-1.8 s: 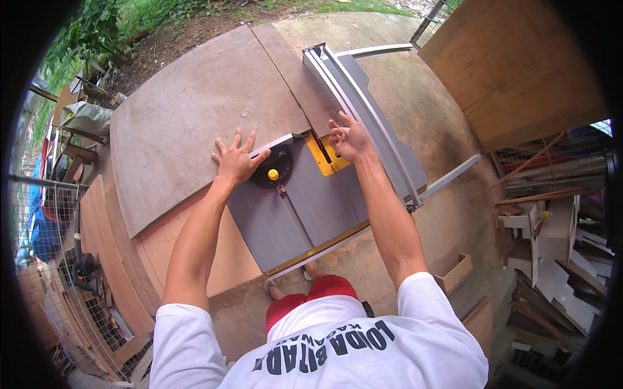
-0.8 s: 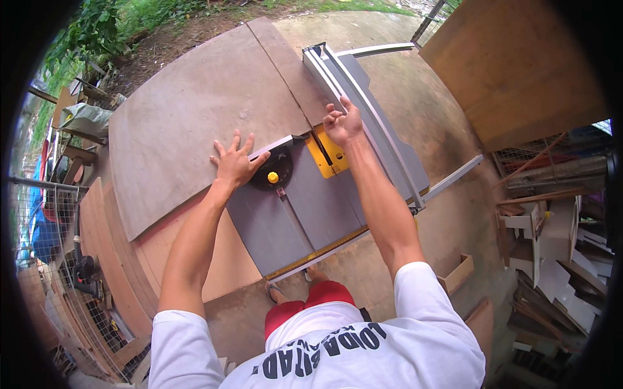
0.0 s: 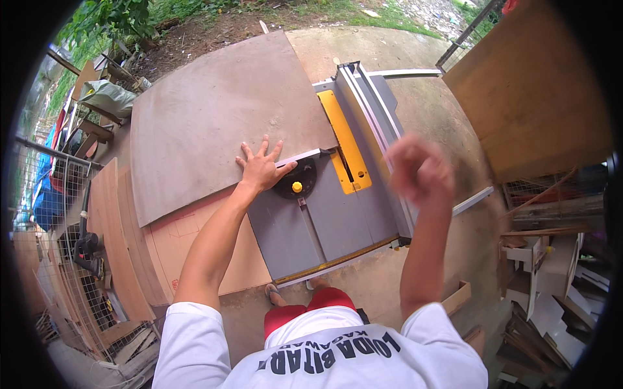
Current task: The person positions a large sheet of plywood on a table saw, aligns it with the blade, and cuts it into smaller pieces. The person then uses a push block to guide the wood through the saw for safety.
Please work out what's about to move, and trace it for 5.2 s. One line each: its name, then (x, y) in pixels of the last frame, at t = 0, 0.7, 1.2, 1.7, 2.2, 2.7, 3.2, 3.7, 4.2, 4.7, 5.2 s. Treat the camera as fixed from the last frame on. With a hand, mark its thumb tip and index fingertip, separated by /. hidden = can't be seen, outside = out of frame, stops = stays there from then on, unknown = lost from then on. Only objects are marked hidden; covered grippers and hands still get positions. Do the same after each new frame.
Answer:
large plywood sheet: (226, 119) (194, 133) (210, 123) (240, 93) (204, 78) (83, 100) (71, 273) (106, 287) (130, 244) (124, 265) (131, 276)
black miter gauge with yellow knob: (295, 176) (296, 172) (304, 172) (297, 187) (323, 258) (326, 263) stops
left hand: (295, 166)/(280, 143) (266, 151)/(270, 139) (234, 145)/(237, 137) (187, 111)/(195, 97) (135, 91)/(137, 71) unknown
right hand: (429, 165)/(380, 155) (283, 183)/(294, 167) (305, 182)/(312, 175) (298, 202)/(301, 196) (335, 283)/(342, 269) (211, 71)/outside (183, 319)/(154, 311) (255, 308)/(259, 313) (291, 242)/(299, 239) (273, 252)/(280, 253) (320, 243)/(323, 243)

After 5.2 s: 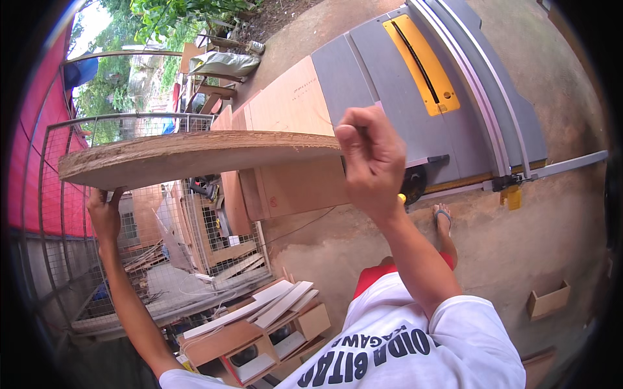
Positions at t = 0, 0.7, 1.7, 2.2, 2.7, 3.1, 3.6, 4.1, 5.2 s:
large plywood sheet: (190, 161) (187, 149) (202, 222) (288, 254) (281, 260) (267, 249) (288, 199) (285, 178) (276, 187)
left hand: (119, 188)/(114, 179) (121, 182)/(112, 165) (135, 292)/(158, 252) (264, 319)/(268, 307) (262, 323)/(265, 314) (245, 294)/(253, 291) (236, 203)/(242, 210) (233, 177)/(234, 182) (254, 234)/(256, 230)
right hand: (331, 135)/(333, 134) (309, 146)/(311, 142) (306, 207)/(275, 197) (344, 257)/(301, 262) (306, 153)/(332, 141) (324, 186)/(350, 189) (341, 252)/(356, 231) (311, 235)/(332, 218) (345, 232)/(353, 226)

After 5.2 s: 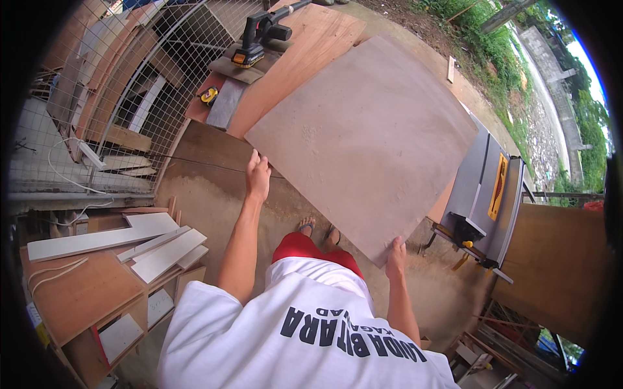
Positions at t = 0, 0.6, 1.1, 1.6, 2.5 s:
black miter gauge with yellow knob: (467, 231) (465, 230) (452, 258) (448, 271) (411, 342)
left hand: (264, 156)/(255, 150) (303, 211)/(296, 213) (298, 211)/(288, 209) (296, 199)/(292, 202) (276, 178)/(258, 179)
right hand: (400, 236)/(394, 232) (453, 233)/(467, 240) (444, 262)/(446, 262) (439, 274)/(442, 281) (405, 347)/(403, 350)

